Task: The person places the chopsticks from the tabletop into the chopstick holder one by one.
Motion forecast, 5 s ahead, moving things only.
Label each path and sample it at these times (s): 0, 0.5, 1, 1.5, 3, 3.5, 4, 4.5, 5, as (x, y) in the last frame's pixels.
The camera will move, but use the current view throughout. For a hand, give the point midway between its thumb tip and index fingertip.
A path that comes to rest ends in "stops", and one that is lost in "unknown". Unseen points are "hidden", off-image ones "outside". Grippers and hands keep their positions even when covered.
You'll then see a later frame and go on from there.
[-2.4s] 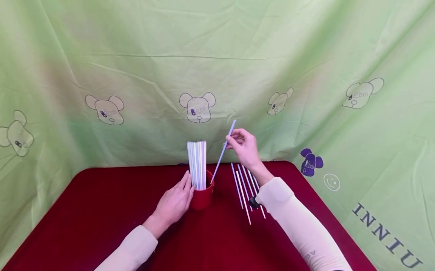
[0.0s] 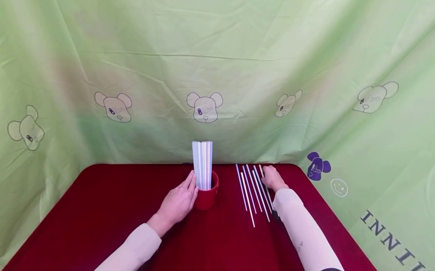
pale green straw-like chopstick: (266, 187) (271, 186) (263, 170) (240, 148) (214, 167) stops
light blue straw-like chopstick: (262, 190) (262, 190) (262, 190) (262, 190) (262, 190) (262, 190) (263, 190) (268, 187) (264, 168)
right hand: (268, 177) (278, 179) (268, 157) (248, 139) (237, 159) (259, 166) (267, 178) (274, 179) (270, 156)

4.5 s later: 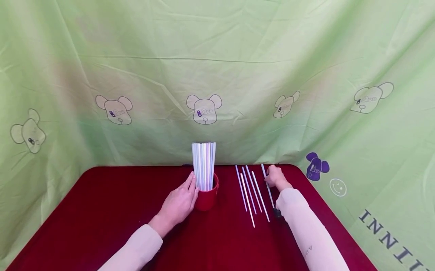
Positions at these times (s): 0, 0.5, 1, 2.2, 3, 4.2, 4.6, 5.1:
light blue straw-like chopstick: (268, 187) (264, 168) (243, 147) (215, 166) stops
mint green straw-like chopstick: (260, 196) (260, 196) (260, 196) (260, 196) (260, 196) (264, 196) (263, 179) (244, 150)
right hand: (273, 179) (269, 157) (250, 138) (218, 163) (232, 159) (268, 183) (268, 163) (253, 134)

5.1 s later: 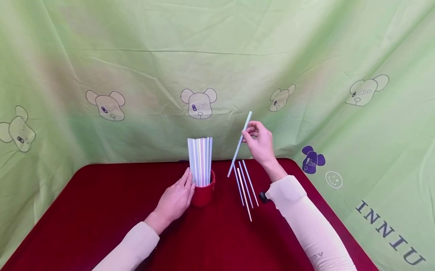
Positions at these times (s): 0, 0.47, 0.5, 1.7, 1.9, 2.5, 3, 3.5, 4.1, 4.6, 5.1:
mint green straw-like chopstick: (240, 145) (217, 153) (216, 154) (211, 163) stops
light blue straw-like chopstick: (250, 183) (250, 183) (250, 183) (250, 183) (250, 183) (251, 183) (255, 183) (257, 187) (249, 161) (232, 140) (215, 158)
right hand: (249, 129) (223, 138) (222, 140) (233, 155) (241, 158) (254, 173) (259, 174) (261, 177) (256, 148) (238, 130) (219, 152)

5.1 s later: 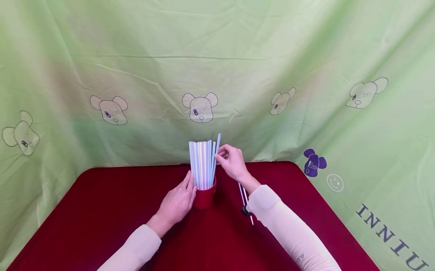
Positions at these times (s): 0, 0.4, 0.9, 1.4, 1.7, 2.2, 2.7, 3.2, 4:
blue straw-like chopstick: (246, 195) (246, 195) (246, 195) (246, 195) (247, 188) (252, 187) (253, 179) (238, 152) (213, 163)
right hand: (220, 155) (217, 161) (233, 156) (247, 170) (251, 177) (256, 178) (257, 167) (245, 139) (217, 158)

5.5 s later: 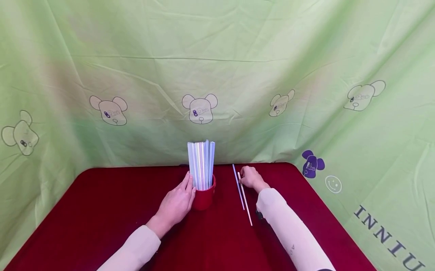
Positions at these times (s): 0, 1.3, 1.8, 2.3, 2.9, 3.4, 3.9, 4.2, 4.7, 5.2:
cream straw-like chopstick: (245, 199) (241, 162) (225, 149) (215, 164) stops
blue straw-like chopstick: (239, 187) (239, 187) (239, 187) (239, 187) (239, 187) (239, 187) (237, 186) (241, 185) (238, 173) (232, 146)
right hand: (245, 179) (249, 144) (233, 133) (219, 156) (220, 154) (233, 161) (241, 176) (246, 177) (245, 161) (239, 135)

